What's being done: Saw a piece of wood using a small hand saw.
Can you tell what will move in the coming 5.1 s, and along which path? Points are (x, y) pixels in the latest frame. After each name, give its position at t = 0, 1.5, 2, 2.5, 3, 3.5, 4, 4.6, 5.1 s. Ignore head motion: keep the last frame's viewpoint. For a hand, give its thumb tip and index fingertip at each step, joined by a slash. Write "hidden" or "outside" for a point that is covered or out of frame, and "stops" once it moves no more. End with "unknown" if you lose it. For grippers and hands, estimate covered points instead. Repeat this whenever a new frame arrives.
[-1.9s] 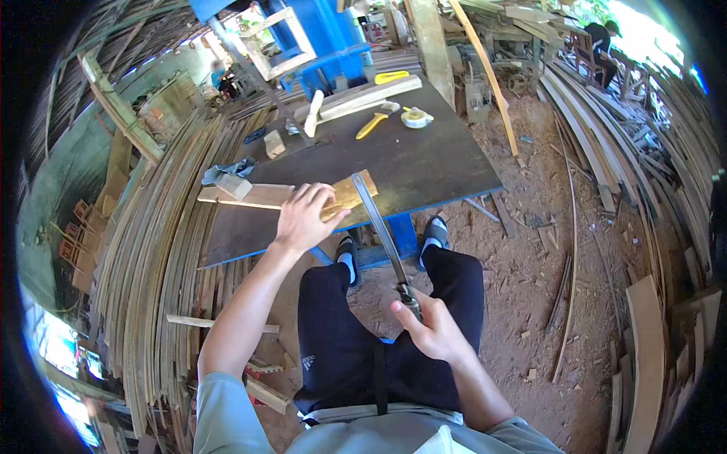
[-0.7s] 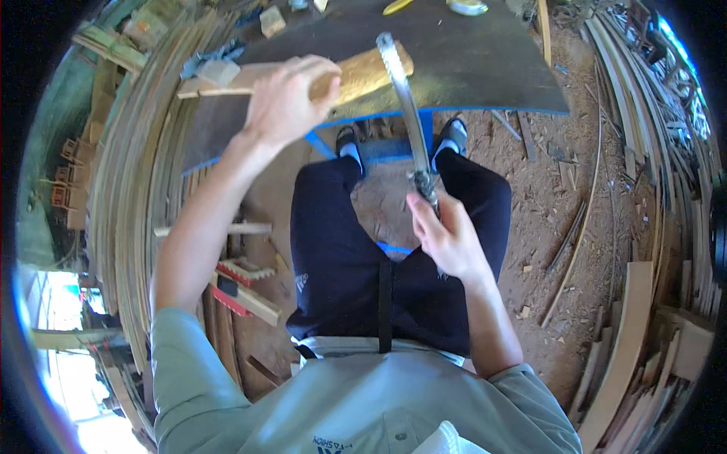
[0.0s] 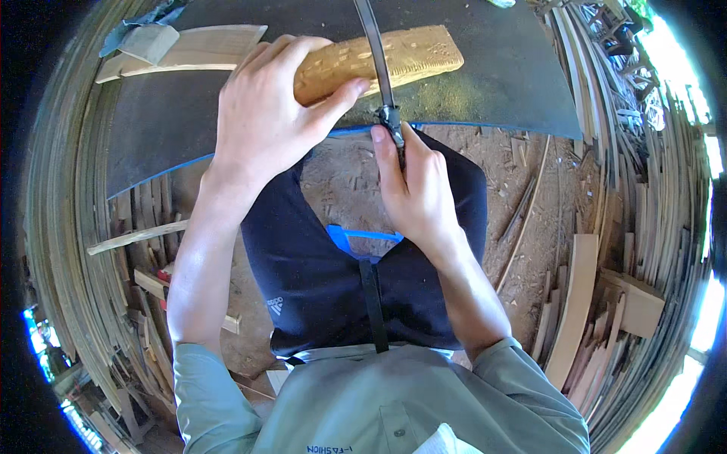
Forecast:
small hand saw with black handle: (385, 91) (357, 85) (440, 209) (364, 84) (360, 86) (398, 173) (389, 90) (357, 79) (362, 90)
right hand: (375, 134)/(388, 149) (365, 146)/(391, 158) (431, 246)/(436, 254) (373, 143)/(392, 163) (373, 145)/(388, 158) (409, 227)/(412, 229) (388, 160)/(400, 168) (369, 129)/(389, 147) (374, 151)/(391, 166)

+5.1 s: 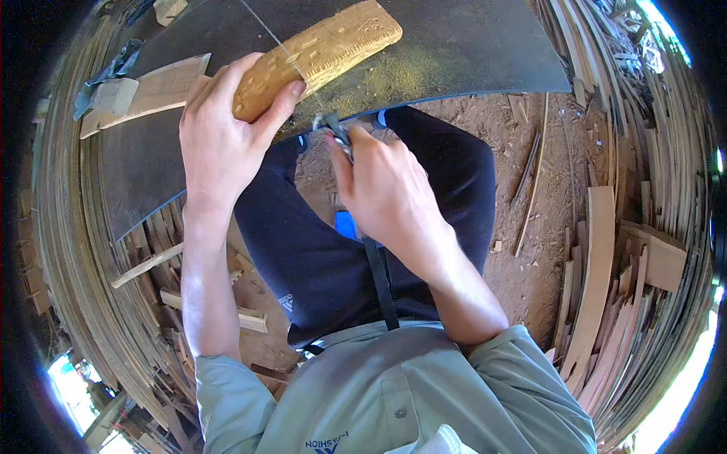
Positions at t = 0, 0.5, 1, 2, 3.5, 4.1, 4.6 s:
small hand saw with black handle: (310, 91) (397, 155) (312, 88) (298, 91) (411, 95) (368, 113) (314, 85)
yellowish-brown wood block: (312, 58) (308, 58) (309, 57) (318, 54) (189, 116) (189, 116) (257, 76)
left hand: (296, 88)/(259, 60) (294, 90)/(258, 60) (290, 90)/(259, 61) (292, 95)/(256, 61) outside (303, 120)/(240, 56) (291, 102)/(253, 76)
right hand: (334, 149)/(357, 158) (400, 210)/(407, 216) (326, 141)/(354, 156) (327, 144)/(347, 156) (412, 163)/(415, 165) (381, 172)/(392, 157) (336, 142)/(358, 138)

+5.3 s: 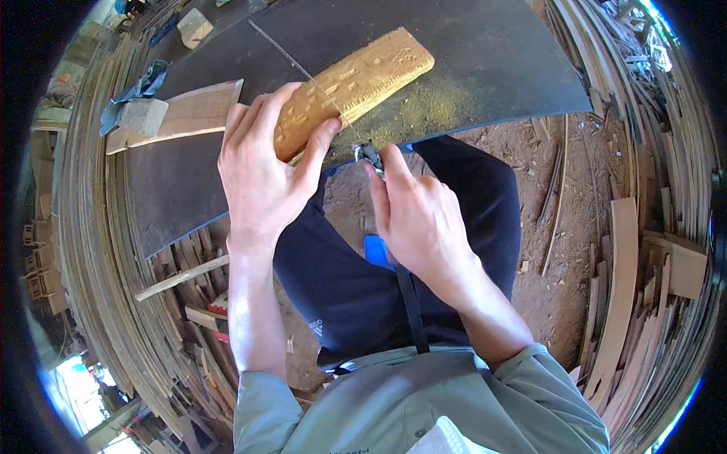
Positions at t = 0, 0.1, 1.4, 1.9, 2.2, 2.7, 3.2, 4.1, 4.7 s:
small hand saw with black handle: (341, 119) (350, 131) (345, 109) (326, 112) (321, 112) (321, 113) (334, 101) (412, 85) (452, 159)
yellowish-brown wood block: (350, 91) (332, 95) (335, 120) (364, 110) (370, 104) (364, 99) (362, 96) (318, 91) (339, 91)
left hand: (328, 122)/(298, 88) (329, 122)/(297, 90) (329, 118)/(300, 84) (315, 118)/(295, 79) (314, 120)/(291, 84) (313, 123)/(289, 88) (331, 117)/(298, 85) (345, 110)/(302, 97) (337, 133)/(298, 87)
right hand: (371, 178)/(387, 172) (383, 191)/(397, 184) (364, 157)/(388, 162) (357, 160)/(384, 167) (353, 164)/(376, 163) (352, 159)/(376, 163) (366, 161)/(388, 163) (414, 152)/(426, 152) (461, 206)/(463, 210)

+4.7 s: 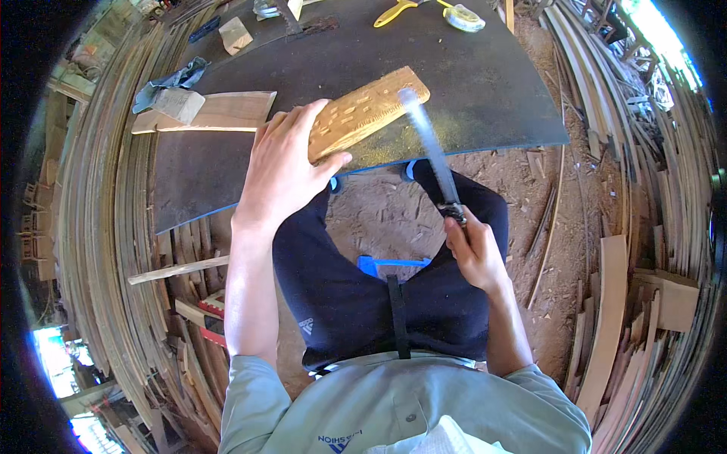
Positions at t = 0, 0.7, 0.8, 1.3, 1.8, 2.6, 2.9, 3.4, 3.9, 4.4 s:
small hand saw with black handle: (443, 182) (409, 174) (416, 173) (412, 163) (427, 136) (503, 193) (508, 212) (486, 175) (444, 114) (448, 103)
yellowish-brown wood block: (363, 111) (357, 102) (346, 107) (326, 124) (334, 130) (344, 124) (373, 122) (388, 125) (425, 112) (424, 96)
left hand: (351, 147)/(325, 106) (354, 138)/(323, 109) (360, 133)/(326, 110) (362, 129)/(333, 106) (371, 126)/(329, 109) (372, 124)/(337, 96) (389, 120)/(373, 91) (364, 127)/(346, 106) (352, 134)/(353, 121) (350, 125)/(348, 127)
right hand: (447, 221)/(449, 226) (415, 217)/(422, 218) (423, 219)/(428, 221) (414, 208)/(416, 215) (433, 186)/(437, 189) (497, 234)/(498, 239) (491, 254)/(492, 250) (470, 237)/(478, 238) (439, 186)/(448, 181) (452, 156)/(455, 161)

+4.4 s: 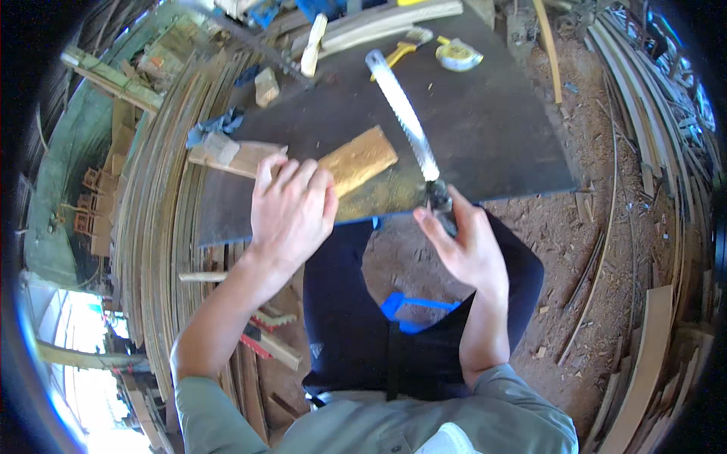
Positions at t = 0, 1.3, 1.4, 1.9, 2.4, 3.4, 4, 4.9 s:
small hand saw with black handle: (423, 157) (423, 165) (419, 173) (442, 161) (454, 156) (443, 161) (433, 158) (461, 227)
yellowish-brown wood block: (344, 169) (345, 174) (345, 174) (345, 174) (345, 174) (345, 174) (345, 174) (376, 174)
left hand: (329, 184)/(326, 186) (385, 201)/(370, 150) (400, 194)/(385, 137) (426, 212)/(378, 149) (420, 185)/(386, 123) (349, 163)/(334, 124) (355, 176)/(342, 130) (386, 184)/(366, 138)
right hand: (422, 213)/(433, 216) (428, 228)/(437, 226) (424, 232)/(431, 230) (439, 223)/(436, 220) (442, 217)/(438, 212) (440, 219)/(433, 213) (424, 214)/(428, 220) (442, 289)/(457, 284)

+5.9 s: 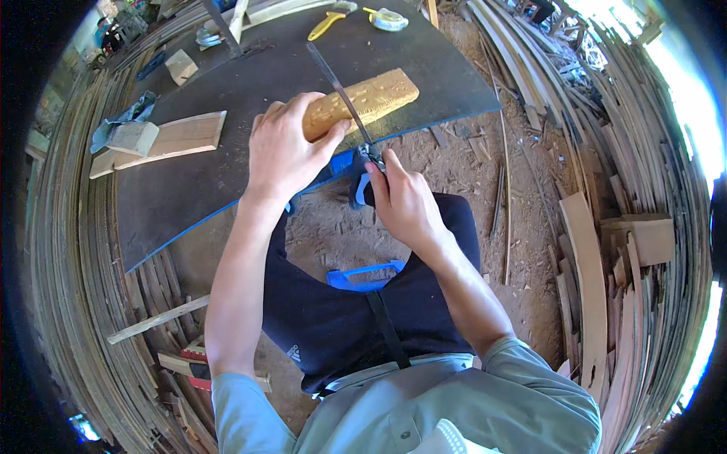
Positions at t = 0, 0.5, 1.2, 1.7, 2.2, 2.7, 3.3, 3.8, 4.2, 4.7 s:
small hand saw with black handle: (358, 123) (348, 134) (401, 132) (381, 138) (399, 141) (404, 153) (352, 138) (339, 127) (335, 134) (417, 211)
yellowish-brown wood block: (357, 106) (370, 101) (373, 99) (372, 102) (369, 105) stops
left hand: (345, 125)/(324, 102) (339, 129)/(319, 104) (357, 120)/(333, 94) (330, 125)/(328, 104) (350, 117)/(347, 117) (317, 100)/(307, 97) (341, 129)/(320, 99) (334, 130)/(316, 102) (331, 131)/(314, 101) (337, 126)/(313, 97)
right hand: (370, 168)/(385, 167) (365, 180)/(377, 173) (395, 180)/(404, 182) (386, 188)/(395, 188) (398, 190)/(405, 194) (404, 199)/(411, 206) (367, 182)/(382, 185) (355, 169)/(370, 168) (355, 178)/(369, 174) (413, 254)/(421, 247)

